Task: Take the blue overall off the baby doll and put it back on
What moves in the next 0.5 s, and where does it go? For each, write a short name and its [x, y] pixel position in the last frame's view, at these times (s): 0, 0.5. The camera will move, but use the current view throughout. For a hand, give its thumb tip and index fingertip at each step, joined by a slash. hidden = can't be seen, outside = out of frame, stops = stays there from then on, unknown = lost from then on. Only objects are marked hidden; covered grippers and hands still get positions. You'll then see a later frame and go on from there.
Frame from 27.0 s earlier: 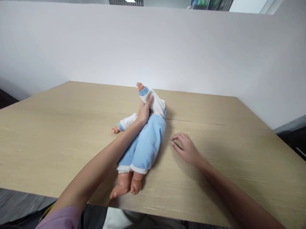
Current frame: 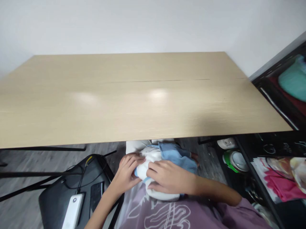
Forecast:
left hand: [144, 175]/[145, 162] [139, 176]/[137, 172]
right hand: [147, 191]/[150, 178] [179, 193]/[179, 194]

